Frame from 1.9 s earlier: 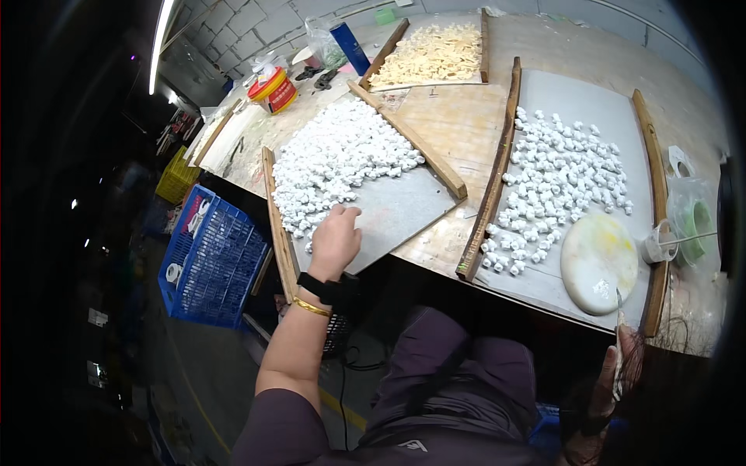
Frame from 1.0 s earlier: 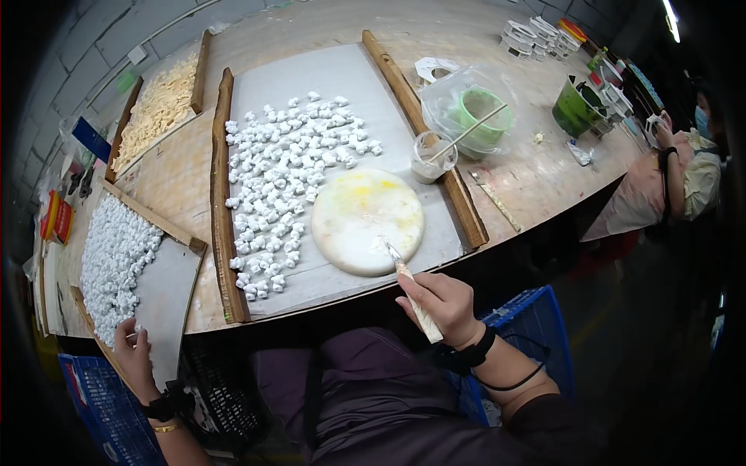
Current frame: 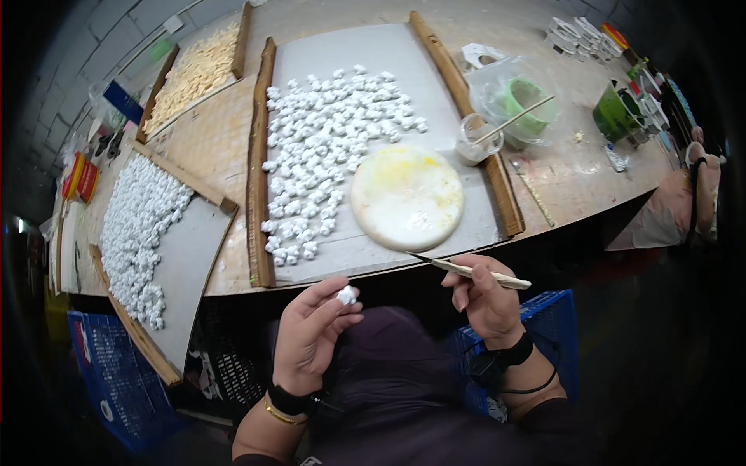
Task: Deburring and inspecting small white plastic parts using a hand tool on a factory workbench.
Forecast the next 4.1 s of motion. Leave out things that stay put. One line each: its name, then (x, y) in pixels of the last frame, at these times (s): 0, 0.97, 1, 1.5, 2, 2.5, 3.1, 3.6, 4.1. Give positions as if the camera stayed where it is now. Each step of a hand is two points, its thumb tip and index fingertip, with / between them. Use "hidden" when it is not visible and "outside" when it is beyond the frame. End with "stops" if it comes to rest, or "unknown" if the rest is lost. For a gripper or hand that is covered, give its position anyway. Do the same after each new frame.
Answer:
small knife with cream wrapped handle: (471, 271) (414, 325) (414, 325) (419, 328) (415, 326) stops
right hand: (478, 266)/(454, 260) (405, 336)/(399, 316) (404, 336)/(398, 317) (411, 337)/(405, 323) (408, 332)/(398, 325) (408, 335)/(402, 327) (408, 331)/(400, 322) stops

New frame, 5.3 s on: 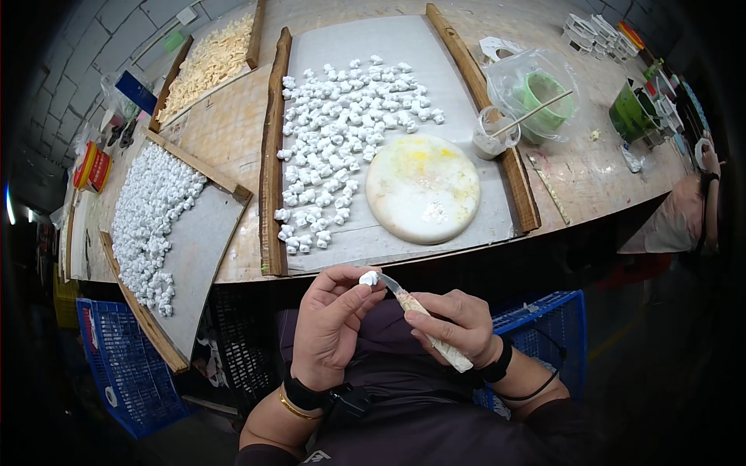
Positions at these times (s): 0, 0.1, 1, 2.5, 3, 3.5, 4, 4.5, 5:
small knife with cream wrapped handle: (423, 319) (423, 319) (420, 320) (434, 310) (439, 307) (442, 305) (448, 291) (447, 295) (428, 307)
small white plastic part: (368, 278) (368, 278) (367, 279) (307, 252) (316, 213) hidden hidden hidden hidden
small white plastic part: hidden hidden hidden hidden hidden hidden (166, 287) (168, 286) (233, 292)
left hand: (364, 287)/(362, 271) (365, 288)/(361, 270) (362, 286)/(359, 273) (308, 257)/(303, 245) (320, 217)/(317, 208) (321, 219)/(317, 208) (166, 293)/(162, 286) (172, 290)/(166, 282) (228, 305)/(228, 275)
right hand: (416, 324)/(409, 316) (416, 325)/(406, 317) (412, 325)/(406, 316) (426, 312)/(417, 305) (431, 312)/(424, 301) (432, 308)/(426, 297) (443, 300)/(435, 278) (441, 305)/(434, 284) (419, 315)/(415, 296)

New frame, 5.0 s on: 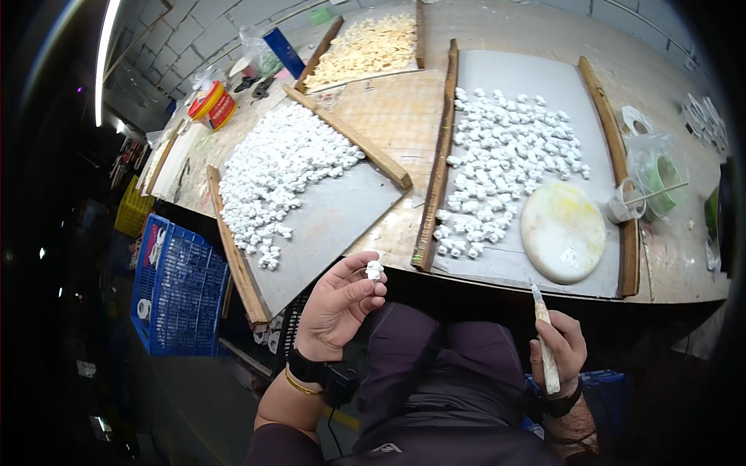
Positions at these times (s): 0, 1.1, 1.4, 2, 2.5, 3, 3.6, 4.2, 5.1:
small knife with cream wrapped handle: (544, 334) (586, 305) (582, 307) (581, 308) (578, 309) (579, 311) (587, 308) (583, 323) (554, 344)
small white plastic part: (374, 270) (487, 286) (492, 290) (490, 290) (491, 291) (492, 292) (493, 294) (506, 296) (510, 300)
left hand: (367, 280)/(373, 253) (482, 287)/(486, 272) (486, 290)/(490, 276) stops
right hand: (532, 340)/(540, 322) (577, 301)/(588, 284) (574, 303)/(582, 287) (572, 305)/(581, 288) (570, 308)/(579, 291) (570, 310)/(579, 293) (578, 306)/(584, 291) (576, 325)/(571, 308) (544, 353)/(547, 334)

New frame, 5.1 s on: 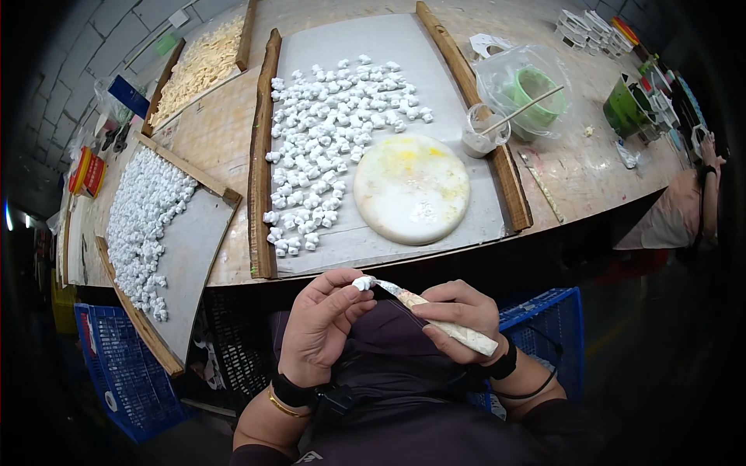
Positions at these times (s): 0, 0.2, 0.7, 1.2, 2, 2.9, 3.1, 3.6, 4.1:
small knife with cream wrapped handle: (434, 316) (436, 316) (434, 316) (431, 316) (459, 259) (434, 307) (431, 310) (435, 314) (429, 317)
right hand: (428, 327)/(417, 309) (430, 325)/(421, 309) (425, 328)/(419, 309) (425, 328)/(417, 311) (449, 257)/(450, 238) (427, 318)/(420, 297) (424, 323)/(416, 303) (428, 323)/(420, 307) (425, 322)/(413, 312)

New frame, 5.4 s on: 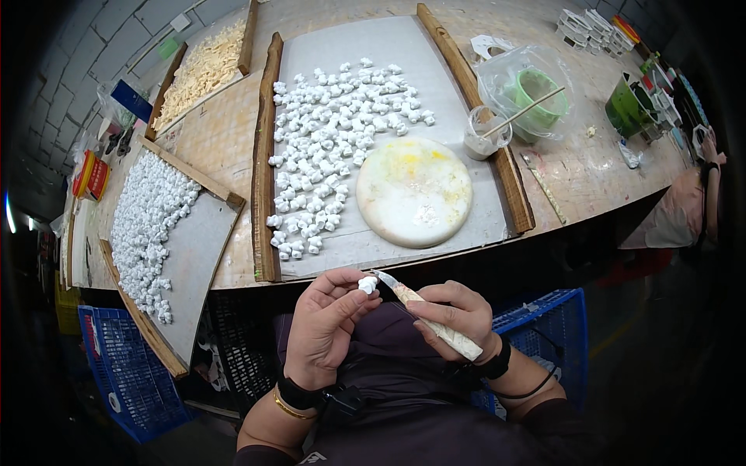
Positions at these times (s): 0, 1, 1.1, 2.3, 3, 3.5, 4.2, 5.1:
small knife with cream wrapped handle: (428, 315) (444, 310) (444, 310) (453, 294) (464, 245) (470, 246) (447, 299) (453, 277)
small white plastic part: (368, 284) (280, 220) (280, 220) hidden hidden hidden hidden hidden
small white plastic part: hidden hidden hidden (172, 285) (166, 282) (263, 299) (343, 278) (353, 268)
left hand: (361, 294)/(358, 274) (293, 225)/(287, 210) (292, 222)/(287, 207) (176, 293)/(171, 281) (160, 280)/(158, 275) (251, 299)/(254, 284) (333, 285)/(340, 266) (347, 272)/(345, 257)
right hand: (419, 321)/(412, 306) (435, 317)/(432, 300) (436, 317)/(434, 300) (440, 300)/(442, 280) (452, 244)/(453, 226) (470, 246)/(457, 233) (437, 312)/(428, 288) (444, 278)/(445, 258)

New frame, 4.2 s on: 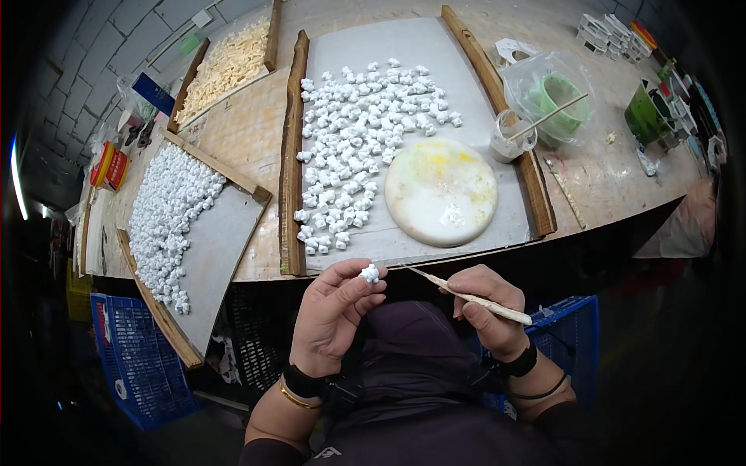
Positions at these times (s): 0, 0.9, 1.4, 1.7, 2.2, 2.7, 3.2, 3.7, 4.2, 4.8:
small knife with cream wrapped handle: (471, 297) (476, 277) (482, 266) (484, 266) (495, 264) (461, 303) (458, 314) (453, 310) stops
small white plastic part: (369, 274) (380, 264) (382, 265) (381, 266) (390, 268) stops
left hand: (360, 280)/(366, 261) (374, 267)/(372, 253) (374, 271)/(376, 255) (372, 272)/(376, 256) (382, 272)/(384, 257) (384, 272)/(388, 260) (387, 274)/(390, 263) (388, 277)/(389, 262) (390, 276)/(389, 263) (382, 275)/(387, 262)
right hand: (461, 309)/(453, 286) (467, 277)/(470, 257) (471, 268)/(473, 246) (473, 269)/(473, 248) (494, 264)/(480, 253) (452, 316)/(447, 294) (450, 322)/(444, 303) stops

